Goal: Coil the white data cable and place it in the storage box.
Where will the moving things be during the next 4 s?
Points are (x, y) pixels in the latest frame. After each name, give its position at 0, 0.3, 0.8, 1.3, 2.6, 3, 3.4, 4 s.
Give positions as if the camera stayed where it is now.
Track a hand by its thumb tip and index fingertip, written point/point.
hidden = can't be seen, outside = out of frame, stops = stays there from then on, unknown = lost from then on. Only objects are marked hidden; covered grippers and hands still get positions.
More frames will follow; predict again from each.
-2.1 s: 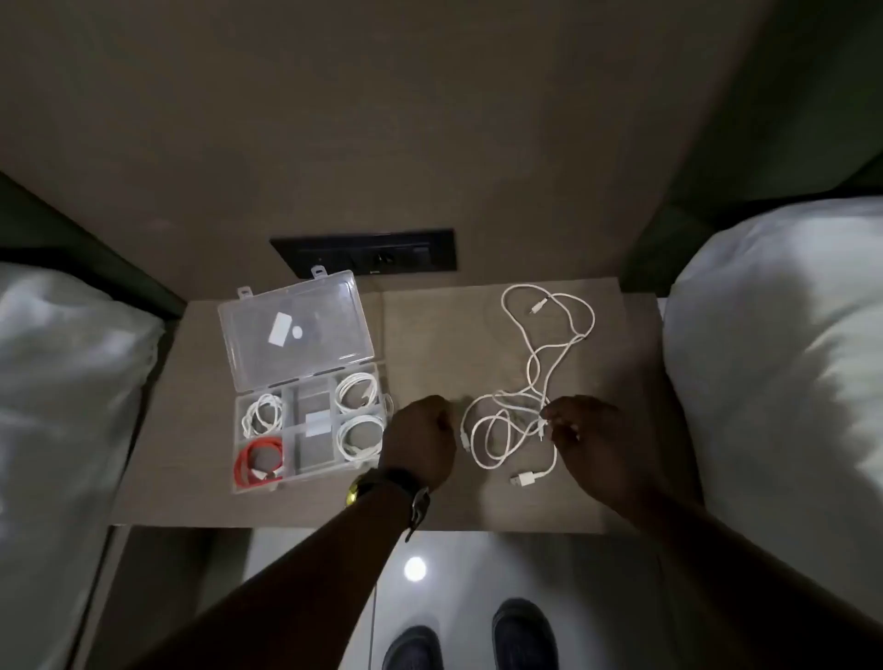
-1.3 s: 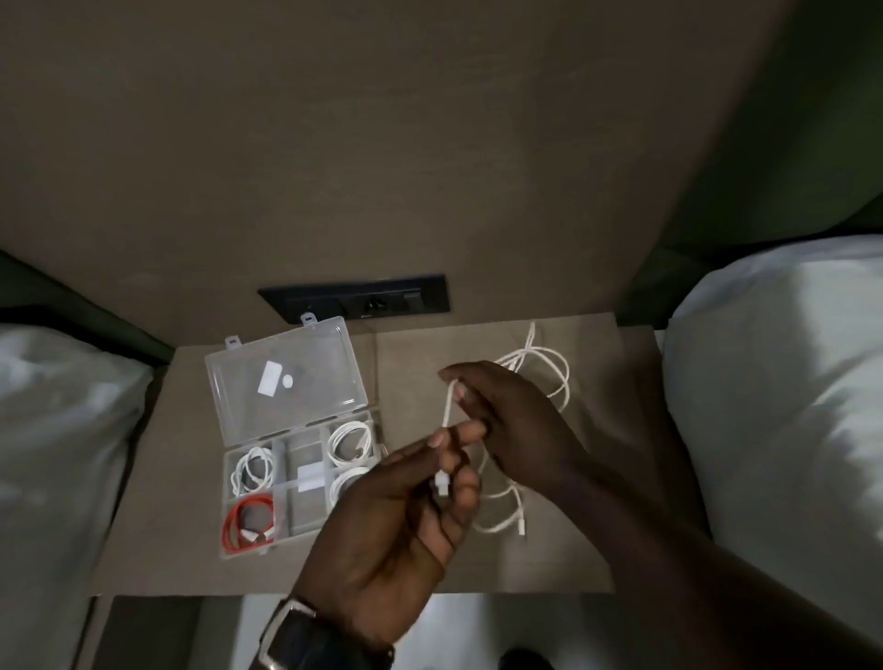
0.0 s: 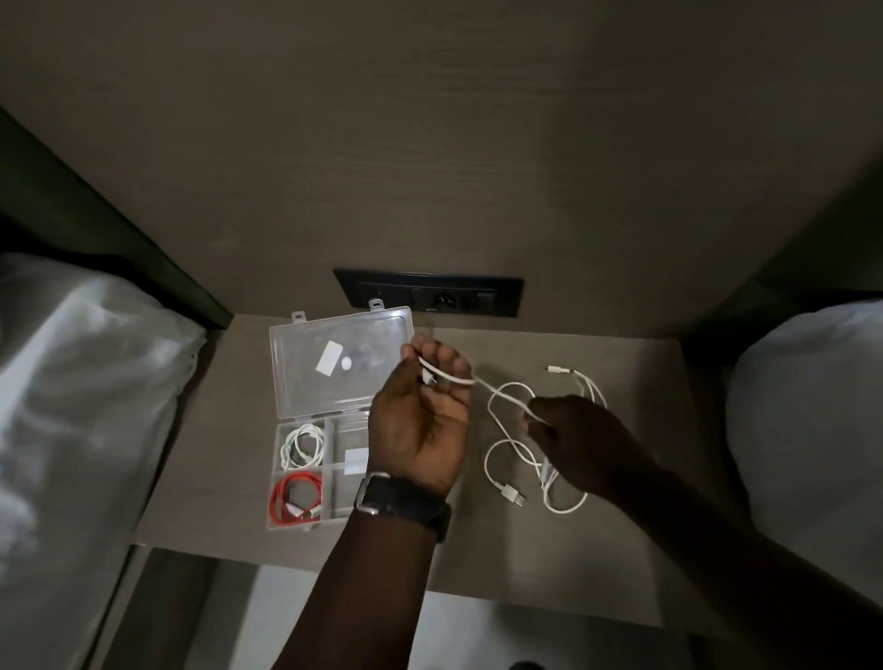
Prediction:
white data cable with a bluish tint: (497, 394) (488, 398) (470, 409) (448, 376) (509, 402) (457, 400) (416, 409) (473, 403)
left hand: (424, 348)/(435, 337) (461, 352)/(477, 358) (407, 359)/(419, 385) (374, 345)/(388, 344) (492, 381)/(515, 426) (394, 355)/(416, 377) (381, 347)/(407, 355) (440, 367)/(469, 380)
right hand: (524, 420)/(535, 431) (513, 411)/(500, 416) (537, 367)/(542, 390) (565, 478)/(568, 490) (505, 404)/(509, 400) (502, 434)/(490, 419) (500, 493)/(496, 495) (501, 484)/(478, 482)

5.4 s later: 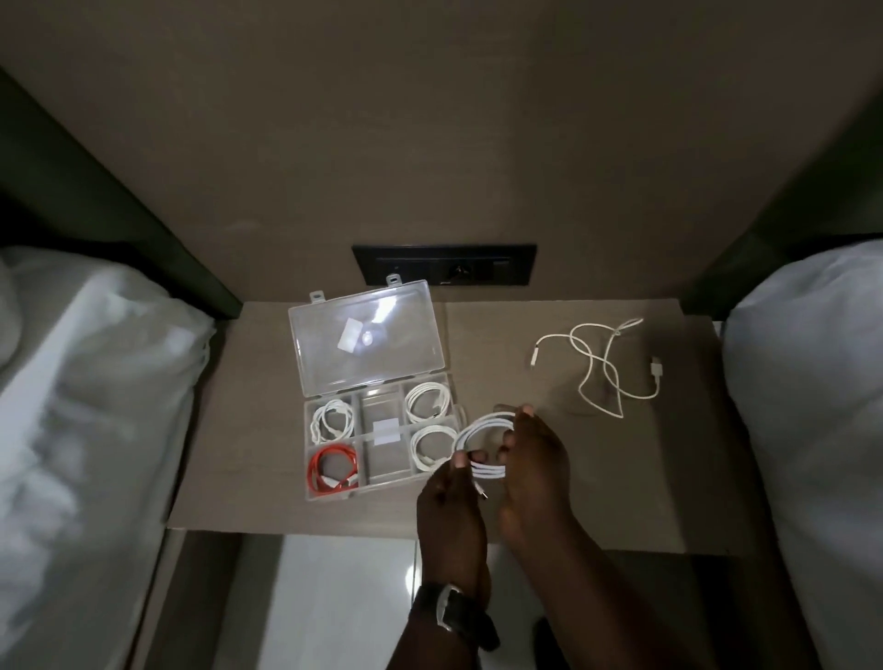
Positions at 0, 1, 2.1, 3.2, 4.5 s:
white data cable with a bluish tint: (486, 445) (372, 405) (380, 406) (381, 409) (388, 410)
off-white data cable: (602, 362) (602, 362) (602, 362) (602, 362) (606, 343)
left hand: (454, 452)/(490, 457) (374, 424)/(364, 414) (359, 412)/(367, 388) (375, 412)/(376, 418) (459, 418)/(468, 404)
right hand: (522, 406)/(489, 415) (386, 400)/(387, 397) (386, 415)/(388, 392) (387, 416)/(398, 404) (563, 356)/(550, 340)

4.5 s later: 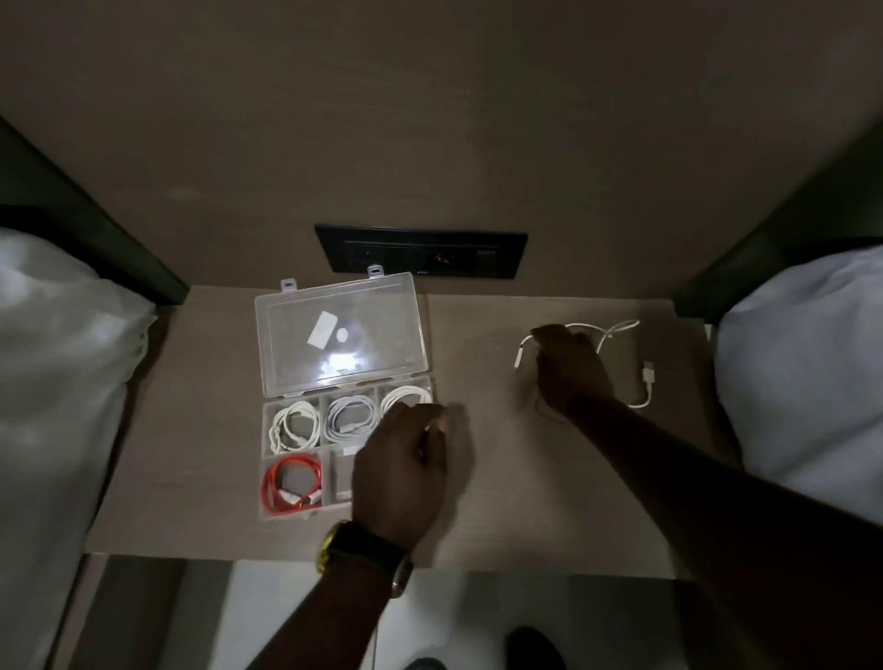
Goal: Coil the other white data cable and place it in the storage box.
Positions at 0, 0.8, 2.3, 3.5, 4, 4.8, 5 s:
off-white data cable: (596, 345) (650, 342) (602, 368) (510, 375) (500, 354) (504, 394) (534, 466)
left hand: (434, 430)/(444, 413) (550, 287)/(585, 273) (524, 309)/(554, 294) (440, 338)/(459, 358) (472, 345)/(480, 343) (504, 385)/(509, 411) (530, 406)/(552, 452)
right hand: (551, 359)/(536, 340) (617, 389)/(619, 399) (578, 403)/(582, 423) (643, 355)/(665, 380) (607, 421)/(630, 449) (529, 468)/(507, 463) (541, 442)/(543, 433)

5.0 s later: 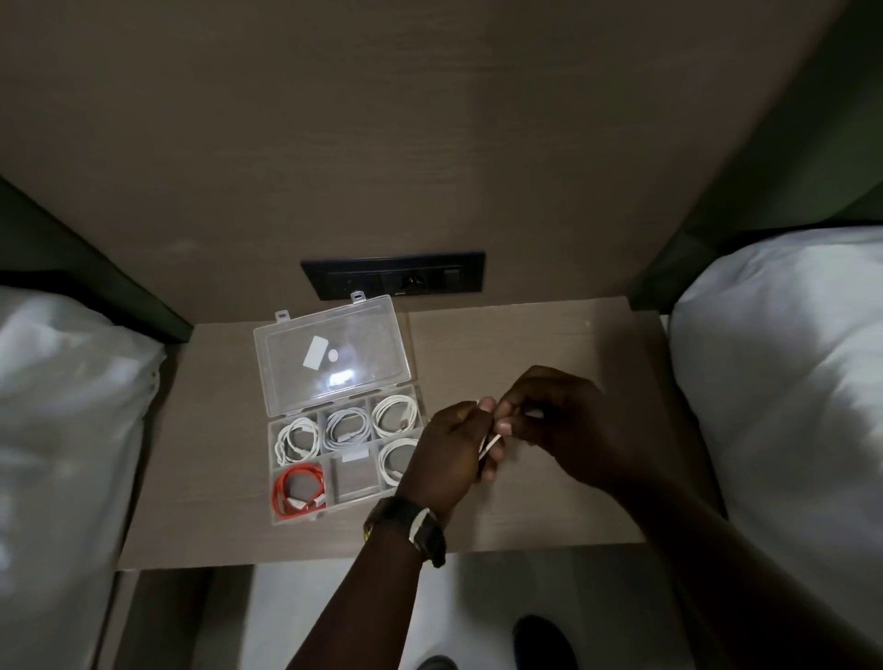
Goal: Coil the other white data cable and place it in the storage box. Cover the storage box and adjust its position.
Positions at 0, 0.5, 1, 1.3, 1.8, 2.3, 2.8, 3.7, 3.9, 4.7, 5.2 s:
off-white data cable: (490, 442) (397, 530) (294, 578) (277, 540) (256, 496) (269, 508) (277, 508) (266, 516) (274, 511) (262, 491) (262, 491)
left hand: (489, 397)/(509, 433) (440, 410)/(444, 466) (365, 468)/(389, 520) (325, 470)/(352, 505) (327, 461)/(337, 448) (347, 471)/(343, 451) (342, 465)/(341, 478) (345, 474)/(348, 463) (345, 474)/(351, 462) (265, 430)/(272, 414) (266, 437)/(275, 410)
right hand: (501, 425)/(500, 418) (456, 425)/(439, 443) (375, 488)/(360, 501) (353, 496)/(328, 500) (353, 442)/(350, 429) (363, 456)/(366, 457) (367, 501)/(367, 483) (362, 492)/(354, 447) (368, 489)/(367, 458) (418, 381)/(409, 371) (422, 353)/(413, 366)

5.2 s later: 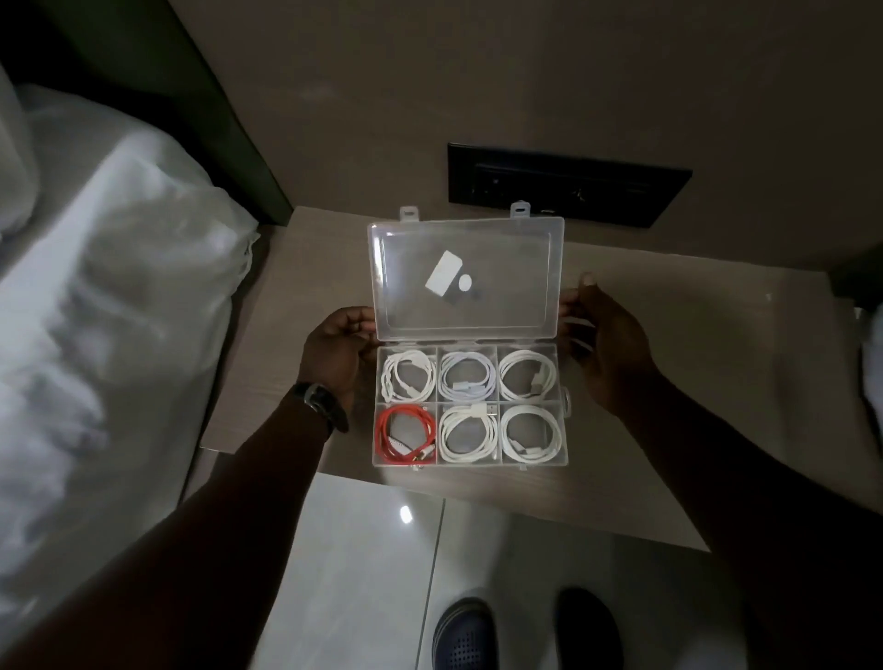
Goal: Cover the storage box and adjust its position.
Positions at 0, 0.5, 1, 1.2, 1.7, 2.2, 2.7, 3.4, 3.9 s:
white data cable with a bluish tint: (466, 376) (466, 376) (466, 376) (466, 376) (485, 359) (487, 377) (500, 359) (583, 263) (592, 247)
off-white data cable: (468, 432) (468, 432) (468, 432) (468, 432) (488, 415) (489, 438) (498, 423) (590, 308) (598, 288)
clear plastic storage box: (469, 401) (479, 374) (484, 369) (484, 369) (484, 365) (485, 366) (500, 350) (541, 279) (543, 272)
left hand: (367, 346)/(379, 319) (392, 332)/(397, 319) (432, 445)/(409, 347) (439, 435)/(409, 344) (442, 426)/(415, 354) (444, 424)/(417, 359) (446, 412)/(436, 345) (463, 297)/(458, 280) (465, 287)/(459, 271)
right hand: (575, 289)/(560, 302) (572, 315)/(574, 310) (543, 433)/(557, 344) (538, 429)/(556, 338) (536, 424)/(556, 340) (533, 428)/(555, 340) (537, 413)/(571, 333) (609, 336)/(606, 302) (614, 325)/(610, 294)

